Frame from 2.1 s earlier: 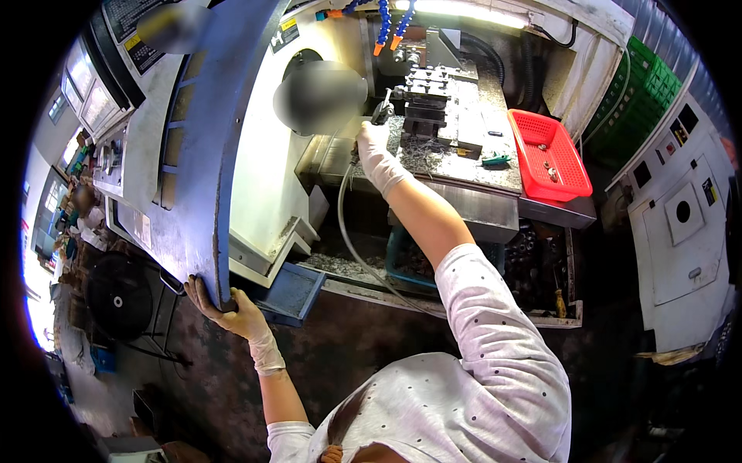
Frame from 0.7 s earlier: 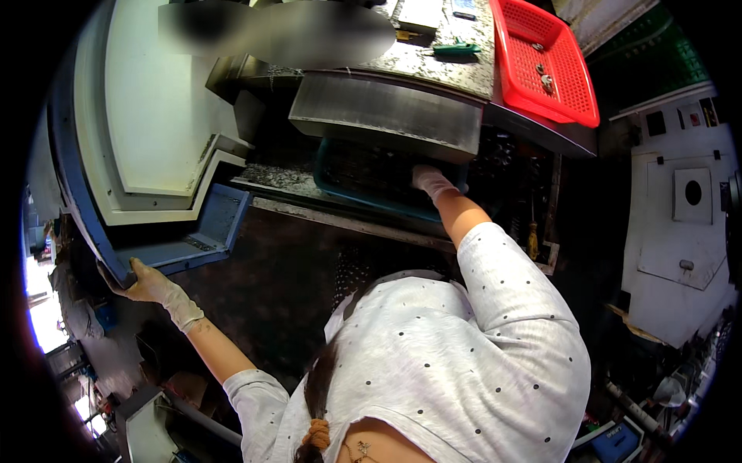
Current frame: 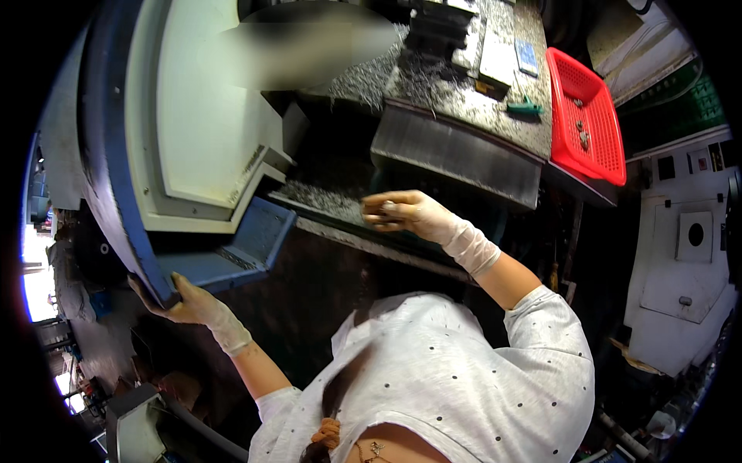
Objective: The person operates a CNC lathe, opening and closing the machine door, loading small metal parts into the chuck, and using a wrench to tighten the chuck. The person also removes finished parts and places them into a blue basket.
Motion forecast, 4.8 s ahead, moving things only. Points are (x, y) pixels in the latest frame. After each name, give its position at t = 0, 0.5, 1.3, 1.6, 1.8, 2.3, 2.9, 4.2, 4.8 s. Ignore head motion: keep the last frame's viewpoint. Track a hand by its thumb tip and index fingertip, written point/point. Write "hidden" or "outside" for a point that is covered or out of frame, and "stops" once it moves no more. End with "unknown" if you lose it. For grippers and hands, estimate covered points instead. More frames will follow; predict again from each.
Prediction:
small cylindrical metal part: (388, 208) outside outside outside outside outside hidden hidden hidden
left hand: (170, 274)/(134, 284) (178, 282)/(144, 286) (58, 194)/(45, 186) unknown
right hand: (388, 201)/(371, 194) outside outside outside outside (287, 93)/(286, 90) (289, 307)/(285, 297) outside outside

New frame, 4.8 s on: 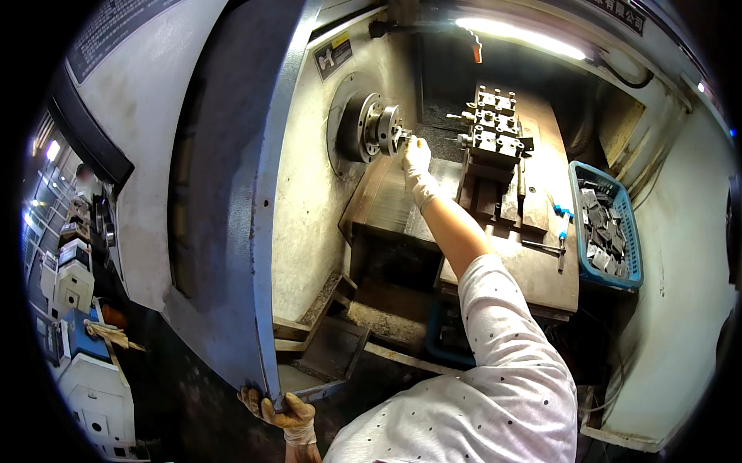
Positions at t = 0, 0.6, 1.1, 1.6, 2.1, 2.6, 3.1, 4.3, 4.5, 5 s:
L-shaped hex wrench: (406, 138) (399, 180) (389, 148) (398, 154) (402, 162) (401, 158) (397, 169) (400, 160) (389, 158) (426, 143)
round steel lathe chuck: (383, 128) (383, 128) (383, 128) (365, 126) (371, 126) stops
left hand: (281, 399)/(259, 397) (282, 404)/(261, 404) (339, 395)/(326, 395) (392, 115)/(381, 103) (397, 110)/(389, 105) (402, 114)/(395, 115) (398, 112)/(390, 106) stops
right hand: (410, 137)/(406, 145) (410, 133)/(408, 141) (390, 149)/(393, 152) (381, 166)/(377, 176) (389, 183)/(395, 176) (390, 175)/(395, 188) (409, 160)/(399, 164) (382, 171)/(383, 193) (370, 174)/(376, 194) (420, 160)/(419, 156)

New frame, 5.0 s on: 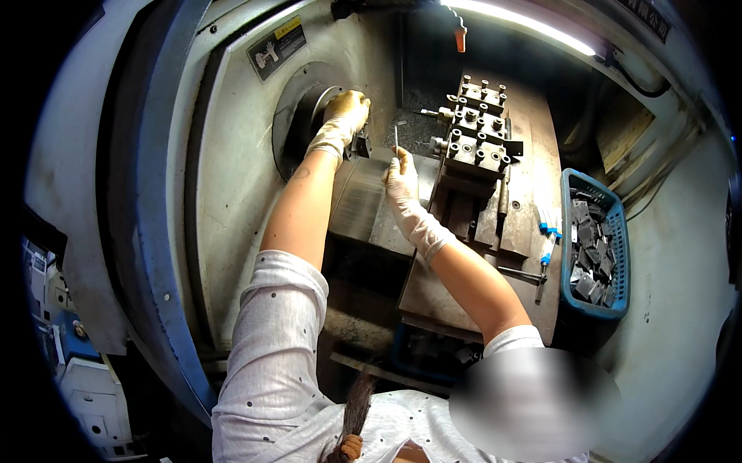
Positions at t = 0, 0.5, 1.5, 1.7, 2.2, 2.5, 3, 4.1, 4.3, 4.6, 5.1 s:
L-shaped hex wrench: (397, 140) (371, 152) (366, 145) (365, 146) (369, 161) (362, 162) (373, 171) (366, 156) stops
right hand: (389, 160)/(388, 155) (383, 149)/(377, 144) (371, 140)/(372, 139) (371, 144)/(371, 142) (360, 176)/(363, 176) (346, 187)/(351, 188) (374, 161)/(371, 172) (356, 171)/(355, 182) (361, 165)/(365, 172) (371, 168)/(367, 176) (368, 171)/(355, 178)

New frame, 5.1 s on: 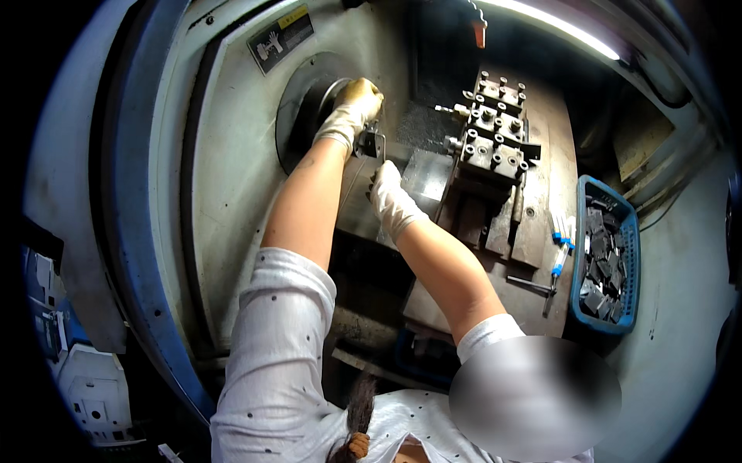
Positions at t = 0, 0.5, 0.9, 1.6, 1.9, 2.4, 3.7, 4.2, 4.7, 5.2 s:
L-shaped hex wrench: (384, 152) (393, 146) (394, 146) (392, 144) (390, 141) (399, 137) (386, 177) stops
small flat metal plate: hidden hidden hidden hidden hidden hidden (377, 138) (379, 137) (375, 138) (396, 170)
left hand: (381, 99)/(376, 97) (385, 94)/(379, 91) (381, 95)/(379, 94) (385, 94)/(384, 94) (386, 96)/(381, 97) (392, 95)/(385, 93) (343, 199)/(338, 190) (364, 176)/(352, 167) (369, 139)/(362, 137) (361, 138)/(355, 141)
right hand: (383, 165)/(369, 171) (396, 145)/(391, 158) (394, 164)/(385, 174) (398, 144)/(391, 150) (396, 141)/(397, 144) (410, 100)/(413, 104) (375, 149)/(380, 118) (370, 122)/(383, 123) (368, 128)/(381, 125) (377, 172)/(395, 159)

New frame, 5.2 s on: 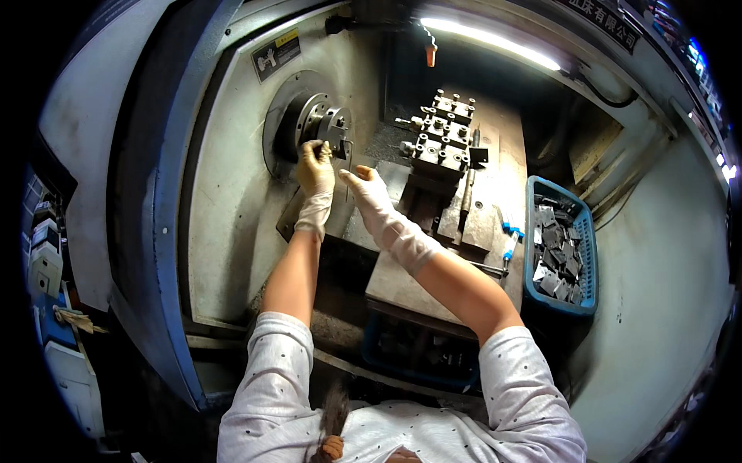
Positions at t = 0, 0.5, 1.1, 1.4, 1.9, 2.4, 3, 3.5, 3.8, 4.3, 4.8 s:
small flat metal plate: (362, 172) (573, 269) hidden hidden hidden hidden hidden hidden hidden hidden hidden
small flat metal plate: hidden hidden hidden hidden (441, 349) (365, 348) (322, 130) (324, 119) (331, 120) hidden hidden
left hand: (333, 144)/(328, 147) (417, 357)/(420, 351) (449, 336)/(442, 320) (462, 330)/(463, 319) (441, 343)/(440, 337) (353, 355)/(357, 349) (333, 125)/(326, 125) (322, 133)/(319, 115) (328, 134)/(328, 108) (332, 124)/(333, 105) (335, 110)/(332, 103)
right hand: (345, 172)/(361, 165) (565, 270)/(567, 268) (538, 381)/(549, 367) (537, 388)/(544, 376) (486, 389)/(486, 382) (381, 343)/(378, 340) (474, 337)/(473, 328) (467, 337)/(466, 329) (464, 338)/(462, 331) (461, 343)/(461, 336) unknown

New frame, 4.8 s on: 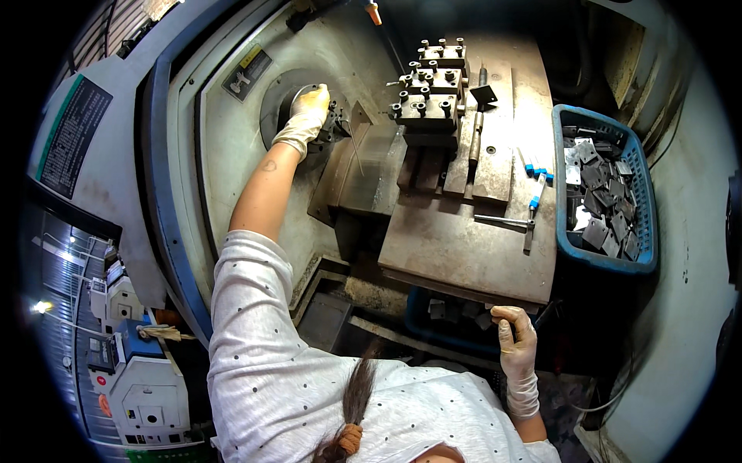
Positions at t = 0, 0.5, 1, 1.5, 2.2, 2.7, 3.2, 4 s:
L-shaped hex wrench: (358, 157) (358, 157) (346, 145) (369, 85) (368, 75) (384, 103) (374, 130) (377, 141)
left hand: (323, 96)/(321, 90) (332, 124)/(319, 82) (331, 124)/(305, 97) (346, 129)/(317, 117) (350, 132)/(320, 119) (351, 129)/(324, 121) (348, 93)/(336, 80) (342, 94)/(335, 88)

